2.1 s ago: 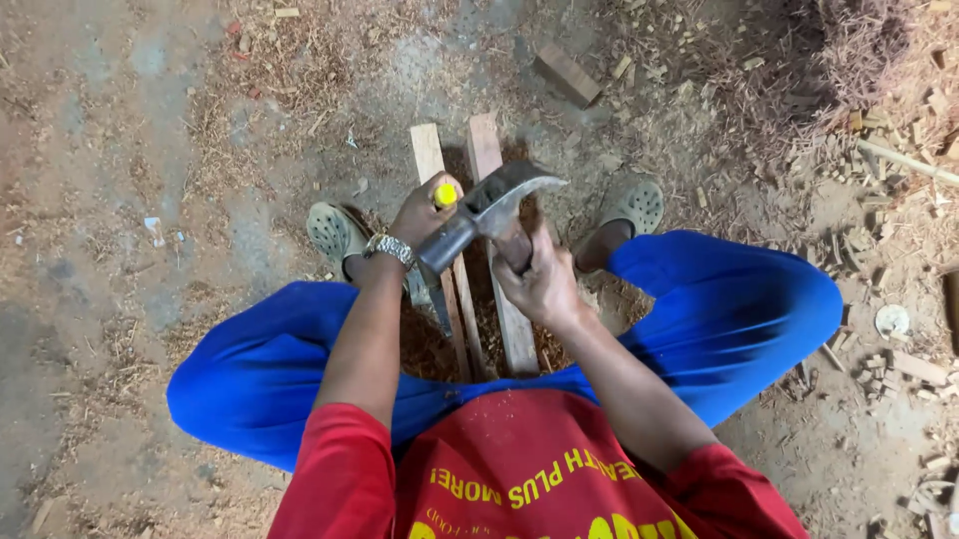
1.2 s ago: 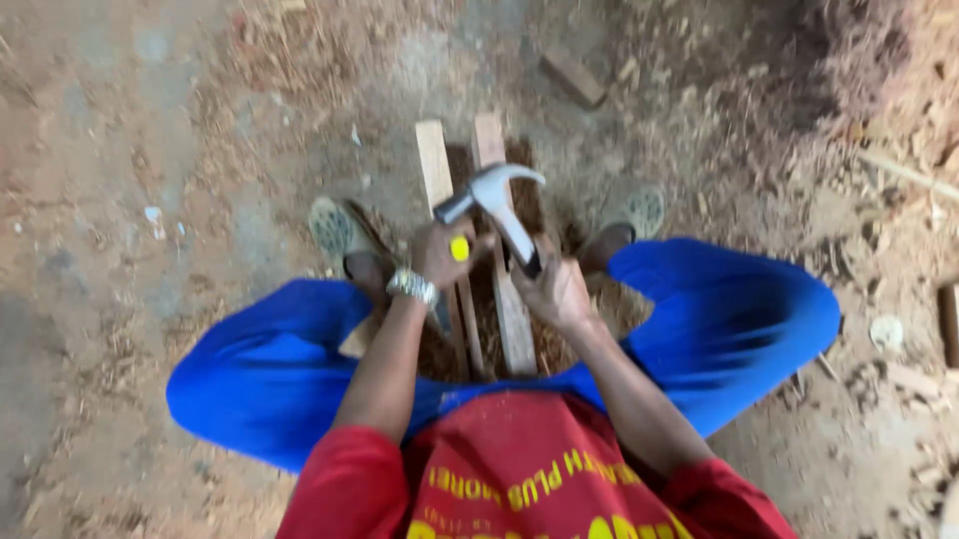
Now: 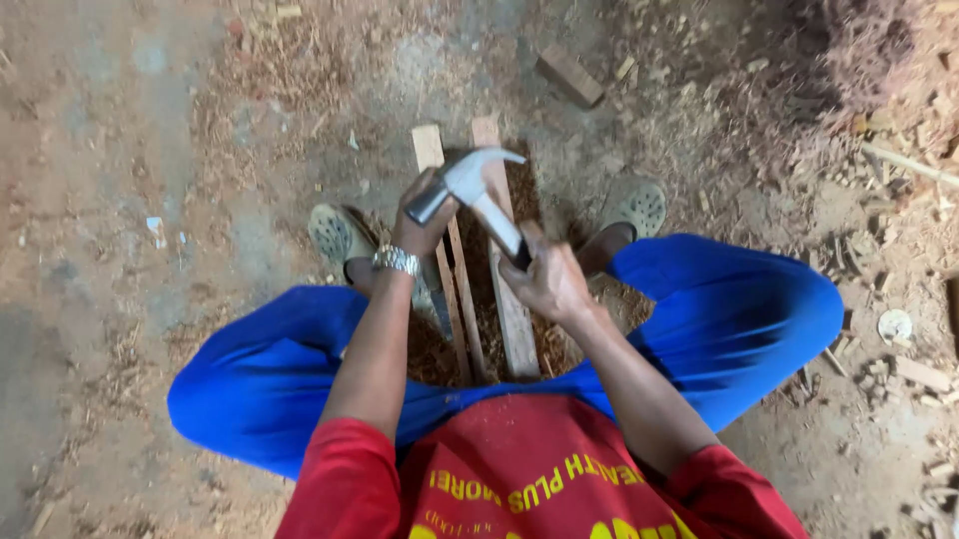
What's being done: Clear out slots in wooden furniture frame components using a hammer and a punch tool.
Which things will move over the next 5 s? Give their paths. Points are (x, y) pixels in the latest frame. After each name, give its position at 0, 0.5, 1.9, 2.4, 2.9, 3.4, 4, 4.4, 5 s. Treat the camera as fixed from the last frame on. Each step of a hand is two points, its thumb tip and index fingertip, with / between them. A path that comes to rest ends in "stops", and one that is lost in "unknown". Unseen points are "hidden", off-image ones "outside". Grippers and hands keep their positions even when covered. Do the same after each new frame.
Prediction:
claw hammer: (484, 205) (478, 203) (510, 208) (481, 222) (480, 218) (478, 210) (480, 205) (498, 197) (473, 190)
yellow-handled punch tool: hidden hidden (445, 191) (446, 204) (447, 215) (453, 205) (451, 204) (447, 188) (445, 192)
left hand: (461, 193)/(449, 173) (459, 200)/(450, 177) (466, 203)/(460, 180) (463, 222)/(458, 195) (464, 222)/(456, 199) (467, 215)/(462, 190) (466, 213)/(453, 187) (464, 205)/(457, 179) (463, 204)/(453, 176)
right hand: (504, 255)/(513, 232) (501, 252)/(512, 233) (523, 266)/(539, 242) (510, 276)/(523, 260) (510, 273)/(521, 251) (509, 258)/(525, 241) (515, 267)/(527, 239) (511, 247)/(525, 229) (506, 247)/(513, 231)

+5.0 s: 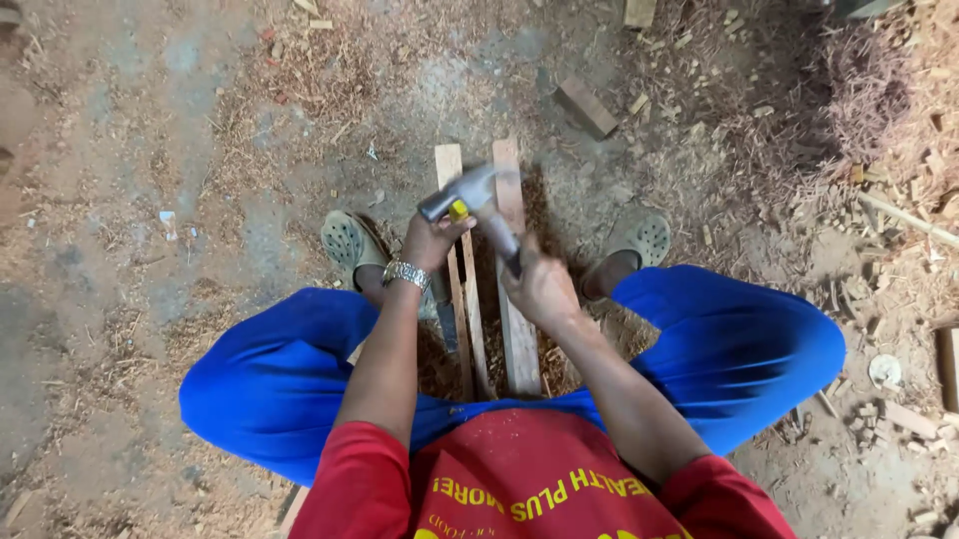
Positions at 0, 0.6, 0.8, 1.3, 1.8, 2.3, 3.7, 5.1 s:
claw hammer: (489, 211) (526, 221) (525, 222) (532, 238) (527, 242) (532, 217) (582, 231) (466, 184)
yellow-handled punch tool: (458, 211) (468, 265) (441, 200) (446, 196) (446, 185) (439, 201) (289, 203) (445, 190)
left hand: (476, 224)/(467, 196) (488, 268)/(470, 262) (474, 194)/(459, 198) (474, 182)/(462, 190) (474, 170)/(466, 185) (462, 211)/(449, 198) (297, 190)/(267, 182) (459, 195)/(449, 172)
right hand: (516, 268)/(524, 253) (528, 281)/(546, 267) (526, 280)/(548, 266) (530, 290)/(549, 271) (523, 290)/(545, 280) (523, 277)/(551, 275) (572, 287)/(598, 284) (504, 235)/(520, 216)

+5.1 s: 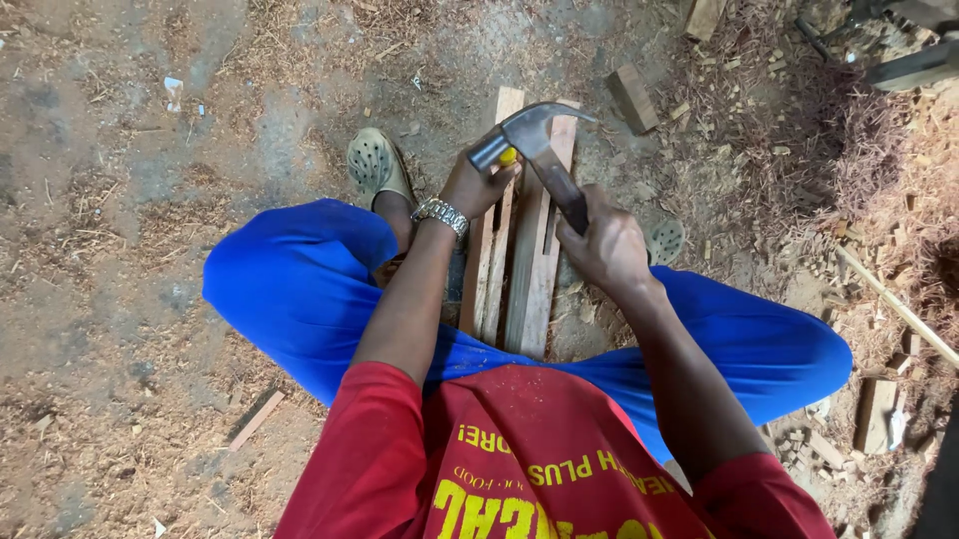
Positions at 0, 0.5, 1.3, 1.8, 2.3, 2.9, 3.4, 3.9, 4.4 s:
claw hammer: (542, 159) (543, 159) (556, 143) (563, 148) (539, 188) (595, 214) (670, 240) (587, 177) (565, 201)
yellow-handled punch tool: (506, 157) (510, 159) (514, 147) (512, 154) (508, 185) (508, 175) (512, 174) (516, 219) (519, 264)
left hand: (520, 168)/(517, 141) (526, 166)/(520, 152) (526, 163)/(523, 153) (526, 168)/(525, 156) (521, 191)/(512, 172) (521, 185)/(519, 170) (524, 184)/(522, 173) (523, 188)/(525, 174) (544, 249)/(527, 249)
right hand: (566, 221)/(586, 207) (566, 219)/(586, 201) (568, 213)/(589, 191) (569, 217)/(592, 196) (555, 250)/(577, 229) (569, 249)/(593, 224) (583, 235)/(613, 201) (571, 230)/(597, 216) (564, 260)/(583, 250)

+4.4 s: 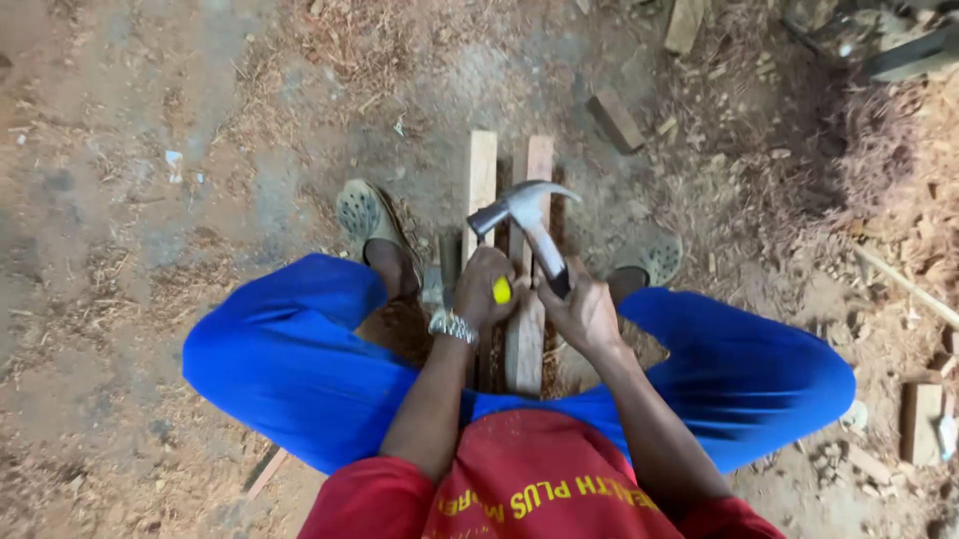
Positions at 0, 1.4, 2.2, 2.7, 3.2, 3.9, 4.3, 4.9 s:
claw hammer: (535, 228) (507, 206) (515, 234) (526, 239) (544, 244) (557, 234) (500, 209) (544, 206)
yellow-handled punch tool: (501, 292) (476, 203) (475, 207) (482, 256) (473, 200) (480, 198) (479, 205) (479, 212)
left hand: (523, 275)/(506, 277) (495, 203)/(493, 190) (508, 206)/(497, 209) (508, 240)/(499, 240) (503, 189)/(490, 201) (510, 197)/(498, 202) (505, 204)/(507, 202) (511, 202)/(506, 195)
right hand: (541, 285)/(559, 273) (535, 262)/(553, 250) (533, 280)/(551, 257) (532, 289)/(550, 276) (543, 291)/(563, 281) (550, 278)/(576, 269) (532, 263)/(546, 243) (543, 262)/(565, 240)

